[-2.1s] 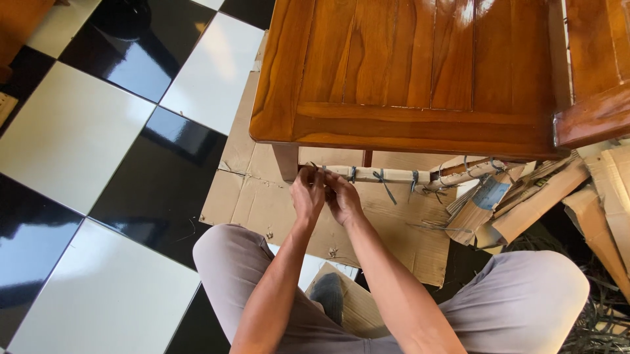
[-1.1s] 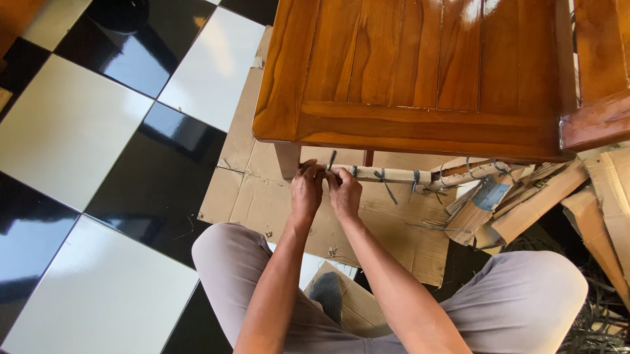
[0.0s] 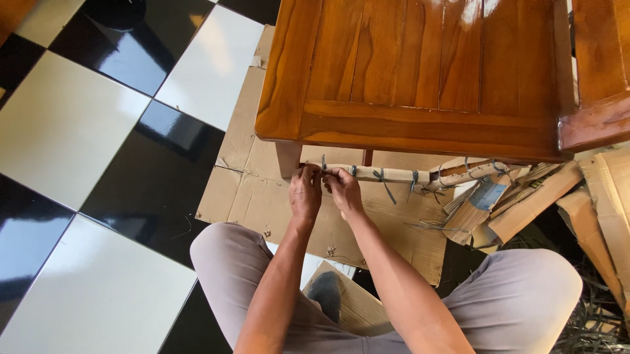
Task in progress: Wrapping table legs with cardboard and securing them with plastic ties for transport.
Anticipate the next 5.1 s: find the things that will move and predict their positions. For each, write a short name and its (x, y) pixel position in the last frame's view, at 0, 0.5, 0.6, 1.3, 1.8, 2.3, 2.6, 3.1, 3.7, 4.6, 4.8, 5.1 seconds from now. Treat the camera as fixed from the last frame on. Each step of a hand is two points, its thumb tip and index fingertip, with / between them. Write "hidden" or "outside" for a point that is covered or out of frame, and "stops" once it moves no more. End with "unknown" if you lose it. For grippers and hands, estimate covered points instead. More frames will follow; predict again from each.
varnished wooden chair: (423, 69) (423, 69) (423, 69) (423, 69) (423, 69) (423, 69) (423, 69) (423, 69) (410, 72) (403, 33) (420, 32) (421, 39)
black plastic tie: (323, 167) (323, 171) (324, 171) (325, 169) (321, 175) (322, 181) (317, 180) (367, 167) stops
left hand: (319, 173)/(319, 172) (322, 173)/(321, 181) (322, 173)/(320, 179) (323, 173)/(322, 176) (318, 170)/(315, 173) (316, 164)/(314, 168) (315, 164)/(314, 168) (302, 165)/(303, 163) (248, 141)/(263, 132) (270, 111)/(282, 99) (292, 120)/(302, 111) (303, 142)/(323, 133)
right hand: (324, 177)/(322, 173) (322, 177)/(321, 174) (323, 178)/(322, 174) (325, 180)/(320, 174) (323, 185)/(324, 183) (323, 193)/(323, 192) (326, 208)/(327, 206) (384, 192)/(382, 190) (491, 168)/(512, 161) (513, 102)/(522, 91) (528, 94)/(540, 82) (553, 93)/(557, 81)

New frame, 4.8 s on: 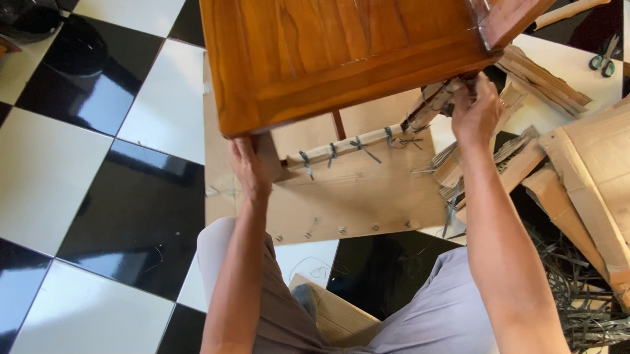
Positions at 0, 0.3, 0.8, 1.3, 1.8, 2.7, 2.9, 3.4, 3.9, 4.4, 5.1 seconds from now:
varnished wooden chair: (346, 41) (350, 47) (358, 43) (351, 37) (344, 40) (352, 34) (356, 19) (354, 12) (348, 20) (340, 19) (334, 32)
folded cardboard strip: (519, 169) (519, 169) (519, 169) (519, 169) (519, 169) (519, 169) (519, 169) (519, 169) (519, 169) (519, 169) (483, 156)
left hand: (241, 135)/(252, 126) (253, 155)/(274, 144) (295, 157)/(295, 143) (302, 160)/(285, 142) (323, 166)/(290, 150) (315, 152)/(300, 135) (317, 140)/(304, 119) (354, 129)/(334, 111) (358, 168)/(325, 152) (340, 149)/(339, 144) (387, 209)/(389, 209)
right hand: (458, 86)/(466, 74) (481, 83)/(483, 71) (428, 109)/(439, 91) (379, 125)/(406, 95) (407, 120)/(433, 82) (406, 126)/(410, 103) (398, 118)/(399, 96) (433, 89)/(424, 78) (428, 117)/(429, 94) (422, 167)/(426, 154) (425, 188)/(430, 178)

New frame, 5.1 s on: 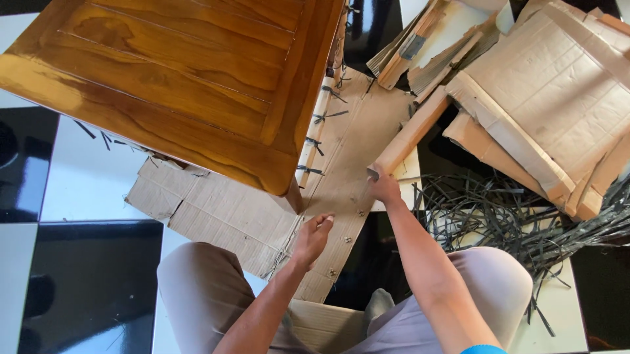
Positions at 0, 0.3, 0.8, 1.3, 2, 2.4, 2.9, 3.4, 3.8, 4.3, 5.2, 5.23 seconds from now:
folded cardboard strip: (411, 131) (403, 141) (372, 201) (334, 240) (268, 260) (263, 239) (274, 231) (280, 226) (294, 212) (295, 207) stops
black plastic tie: (408, 178) (408, 178) (408, 178) (408, 178) (408, 178) (408, 178) (408, 178) (408, 178) (408, 178) (400, 181) (336, 222) (336, 223)
left hand: (330, 220)/(335, 218) (334, 225)/(335, 222) (333, 226)/(324, 213) (343, 242)/(331, 215) (296, 230)/(297, 218) (288, 222)/(275, 198) (306, 212)/(277, 191) (312, 215)/(274, 194) (324, 229)/(302, 220) (343, 251)/(339, 237) (337, 218)/(337, 229) (336, 218)/(337, 229)
right hand: (371, 177)/(374, 165) (368, 184)/(365, 177) (337, 243)/(334, 240) (327, 266)/(321, 271) (317, 222)/(318, 187) (306, 216)/(312, 192) (304, 214)/(306, 192) (311, 220)/(312, 195) (345, 216)/(344, 204) (406, 201)/(409, 192) (344, 237)/(341, 239) (343, 239)/(342, 241)

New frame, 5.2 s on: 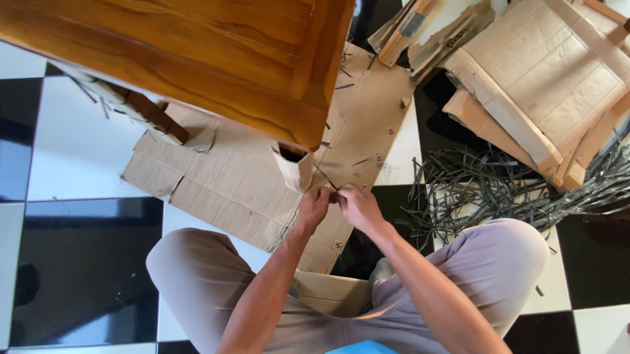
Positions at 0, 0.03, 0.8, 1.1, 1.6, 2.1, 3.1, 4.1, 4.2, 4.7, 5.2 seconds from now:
folded cardboard strip: (295, 170) (295, 170) (295, 170) (295, 170) (290, 161) (288, 151) (289, 158) (284, 157) stops
black plastic tie: (333, 189) (332, 189) (316, 200) (329, 205) (334, 152) (335, 156) (300, 189) (258, 172) (259, 173) (278, 168) (272, 175)
left hand: (333, 186)/(332, 197) (332, 186)/(333, 197) (320, 205)/(322, 205) (329, 212)/(327, 206) (311, 167)/(271, 147) (311, 151)/(280, 141) (279, 163)/(272, 130) (270, 162)/(272, 161) (271, 162)/(271, 160) (281, 167)/(280, 167) (289, 167)/(288, 172)
right hand: (340, 200)/(338, 201) (340, 200)/(339, 204) (323, 182)/(321, 182) (331, 167)/(326, 168) (340, 153)/(331, 153) (332, 151)/(328, 146) (280, 164)/(301, 148) (281, 159)/(298, 155) (279, 160)/(296, 157) (309, 167)/(303, 155) (295, 199)/(294, 205)

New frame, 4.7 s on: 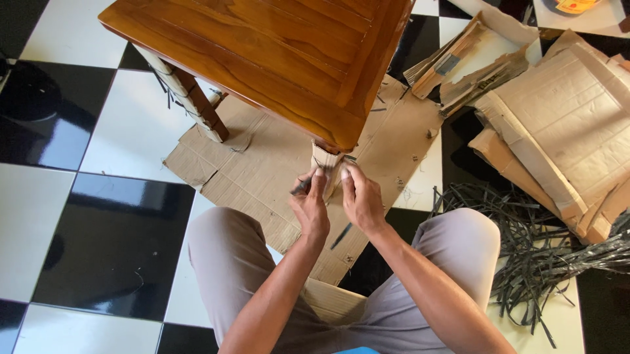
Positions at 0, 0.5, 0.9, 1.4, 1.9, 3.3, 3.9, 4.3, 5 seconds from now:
left hand: (318, 171)/(317, 171) (327, 172)/(325, 176) (329, 176)/(325, 178) (332, 189)/(333, 183) (321, 183)/(321, 180) (319, 170)/(323, 171) (327, 183)/(328, 168) (324, 182)/(320, 188) (305, 160)/(305, 168)
right hand: (345, 175)/(340, 163) (327, 202)/(326, 207) (340, 186)/(339, 185) (321, 171)/(321, 172) (325, 172)/(325, 175) (330, 174)/(330, 172) (331, 174)/(328, 172) (333, 173)/(328, 169) (344, 170)/(340, 168)

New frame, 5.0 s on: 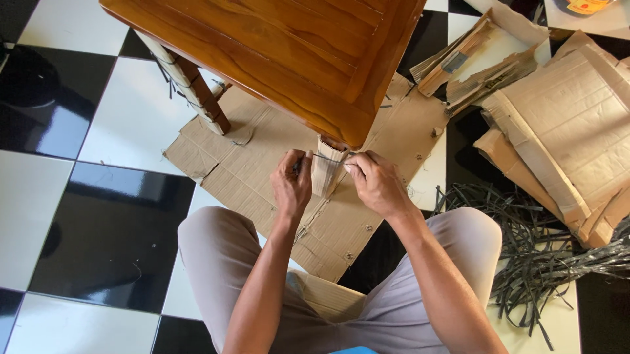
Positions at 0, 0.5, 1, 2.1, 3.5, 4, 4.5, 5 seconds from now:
left hand: (310, 155)/(309, 163) (324, 178)/(322, 182) (332, 177)/(329, 180) (328, 161)/(332, 170) (324, 161)/(322, 164) (320, 149)/(318, 150) (320, 162)/(319, 162) (382, 209)/(376, 210)
right hand: (349, 167)/(346, 165) (345, 170)/(341, 169) (339, 176)/(327, 170) (336, 174)/(336, 173) (339, 176)/(338, 172) (351, 177)/(350, 176) (352, 189)/(350, 186) (389, 216)/(388, 215)

